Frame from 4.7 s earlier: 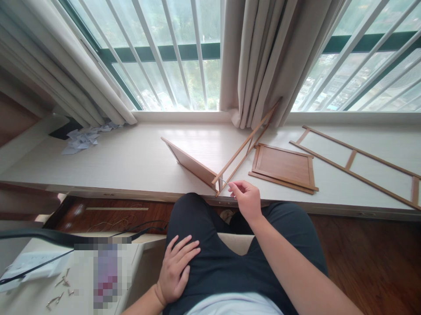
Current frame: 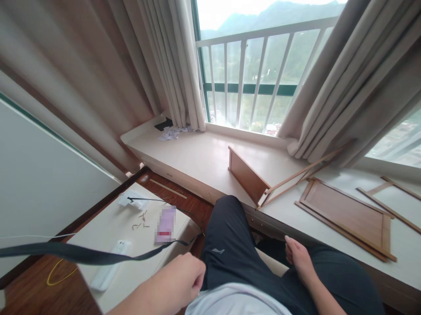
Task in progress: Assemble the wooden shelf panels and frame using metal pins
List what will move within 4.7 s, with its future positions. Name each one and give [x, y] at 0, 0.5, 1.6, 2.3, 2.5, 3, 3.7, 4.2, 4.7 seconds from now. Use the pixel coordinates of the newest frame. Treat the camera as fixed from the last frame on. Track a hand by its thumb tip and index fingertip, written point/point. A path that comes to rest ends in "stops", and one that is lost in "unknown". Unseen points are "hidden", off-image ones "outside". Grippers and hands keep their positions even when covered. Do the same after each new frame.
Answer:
small metal hex key: hidden [269, 233] [274, 222] [273, 221] [274, 220] hidden hidden [272, 215] [269, 213]
small metal pin: [208, 228] [267, 228] hidden hidden hidden hidden hidden hidden hidden
left hand: [191, 288]/[194, 299] [269, 229]/[268, 231] [262, 204]/[259, 210] [260, 208]/[262, 208] [262, 209]/[264, 211] [264, 210]/[264, 210] stops
right hand: [285, 235]/[291, 251] [274, 227]/[268, 234] [277, 222]/[276, 228] [276, 222]/[275, 228] [278, 221]/[277, 227] [276, 202]/[272, 205] unknown

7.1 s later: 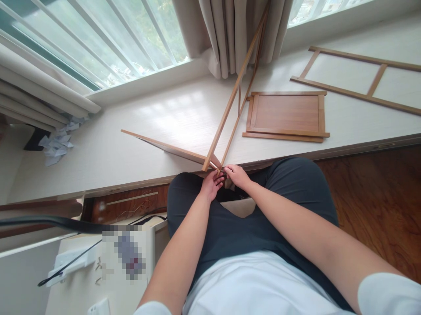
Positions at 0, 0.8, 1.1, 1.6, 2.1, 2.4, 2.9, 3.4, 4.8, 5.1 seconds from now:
right hand: [226, 169]/[224, 174] [231, 174]/[227, 174] [231, 173]/[229, 175] [230, 171]/[234, 171] stops

